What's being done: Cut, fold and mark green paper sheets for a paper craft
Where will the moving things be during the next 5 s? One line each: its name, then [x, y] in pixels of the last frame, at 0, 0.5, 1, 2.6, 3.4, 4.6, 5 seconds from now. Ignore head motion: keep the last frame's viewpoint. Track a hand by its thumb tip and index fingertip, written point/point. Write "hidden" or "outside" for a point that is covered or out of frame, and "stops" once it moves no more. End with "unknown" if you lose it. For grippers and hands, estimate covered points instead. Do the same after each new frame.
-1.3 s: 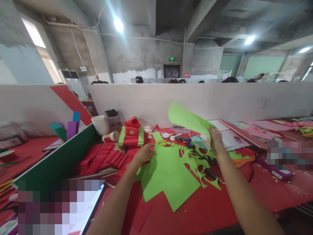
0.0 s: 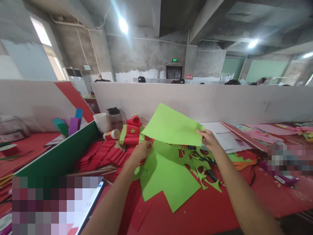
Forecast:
large green paper sheet: [172, 127] [187, 112] [171, 108] [173, 134] stops
small green paper square: [160, 157] [169, 142] [165, 133] [167, 148] [166, 151] [167, 148] [170, 146]
left hand: [153, 148]/[151, 150] [159, 140]/[155, 142] [157, 137]/[152, 140] [159, 137]/[155, 129] [158, 137]/[155, 131] [160, 136]/[157, 131] [161, 136]/[157, 129]
right hand: [196, 131]/[201, 133] [198, 129]/[202, 128] [186, 133]/[188, 127] [181, 138]/[183, 132] [181, 138]/[182, 134] [179, 136]/[181, 132] [181, 135]/[182, 132]

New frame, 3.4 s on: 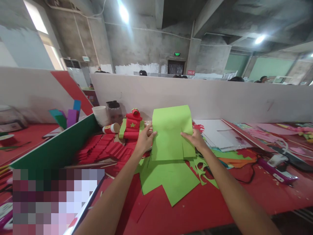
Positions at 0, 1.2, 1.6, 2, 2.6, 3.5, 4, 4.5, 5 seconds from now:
large green paper sheet: [172, 128] [172, 128] [174, 128] [183, 128] [183, 127] [172, 136] [169, 127] [171, 130] [173, 129]
small green paper square: [168, 146] [168, 143] [170, 141] [176, 133] [176, 133] [167, 150] stops
left hand: [158, 132]/[155, 126] [161, 132]/[158, 126] [162, 132]/[157, 124] [170, 143]/[170, 135] [170, 142]/[169, 136] unknown
right hand: [181, 134]/[183, 130] [180, 132]/[182, 128] [182, 131]/[183, 128] [190, 126]/[192, 123] [191, 127]/[194, 122] [180, 136]/[178, 130] [180, 136]/[185, 121] [181, 132]/[189, 119] [182, 131]/[192, 116]

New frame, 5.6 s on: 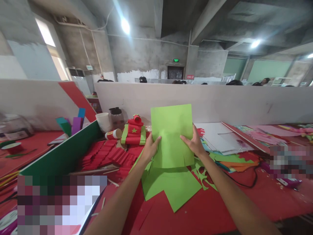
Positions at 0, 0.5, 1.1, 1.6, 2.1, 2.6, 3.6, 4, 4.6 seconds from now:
large green paper sheet: [172, 131] [173, 133] [176, 126] [176, 125] [178, 126] [179, 126] [179, 127] [180, 127] [175, 130]
small green paper square: [169, 151] [168, 152] [170, 142] [170, 141] [171, 142] [171, 143] [172, 144] [172, 145] [170, 150]
left hand: [162, 136]/[160, 130] [162, 137]/[161, 133] [165, 140]/[163, 133] [164, 139]/[162, 129] [165, 140]/[164, 130] [166, 140]/[164, 131] [167, 141]/[165, 131] [166, 141]/[164, 129] [163, 136]/[161, 130]
right hand: [181, 136]/[192, 121] [180, 137]/[190, 124] [183, 134]/[192, 125] [183, 135]/[187, 127] [187, 131]/[196, 119] [186, 132]/[186, 126] [187, 132]/[187, 126] [186, 132]/[193, 124] [183, 134]/[186, 129]

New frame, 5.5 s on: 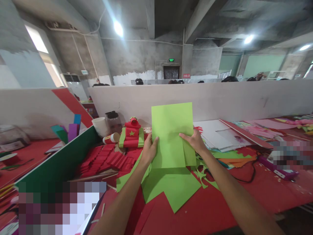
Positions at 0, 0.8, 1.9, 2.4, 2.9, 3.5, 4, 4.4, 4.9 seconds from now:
large green paper sheet: [173, 130] [171, 130] [176, 128] [161, 123] [147, 118] stops
small green paper square: [169, 150] [168, 150] [170, 147] [162, 139] [155, 132] stops
left hand: [159, 137]/[158, 132] [158, 137]/[156, 131] [166, 144]/[165, 148] unknown
right hand: [180, 135]/[181, 130] [179, 135]/[179, 131] [183, 133]/[184, 128] [190, 131]/[190, 128] [187, 143]/[186, 142] [169, 157]/[166, 146] [173, 153]/[167, 147] [168, 157]/[165, 156] [167, 150]/[161, 148]

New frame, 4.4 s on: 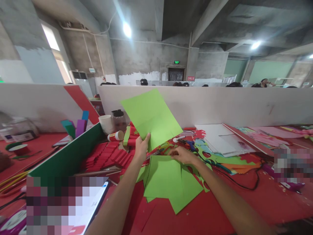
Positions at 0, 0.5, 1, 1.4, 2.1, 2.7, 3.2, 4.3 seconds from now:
large green paper sheet: [152, 117] [154, 117] [152, 116] [147, 113] [143, 114] [152, 117] [161, 124] hidden
small green paper square: [157, 132] [158, 132] [157, 132] [153, 129] [148, 129] [154, 132] [158, 134] hidden
orange-handled scissors: hidden hidden [165, 150] [174, 146] [182, 150] stops
right hand: [171, 158]/[167, 157] [169, 151]/[163, 148] [168, 152]/[159, 150] [177, 154]/[173, 147] [176, 148]/[180, 156] [178, 147]/[177, 154] [179, 146]/[176, 152] [177, 146]/[180, 154]

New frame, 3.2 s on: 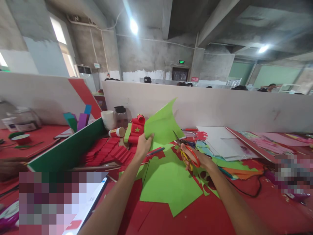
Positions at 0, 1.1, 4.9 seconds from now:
large green paper sheet: [163, 123] hidden [159, 115]

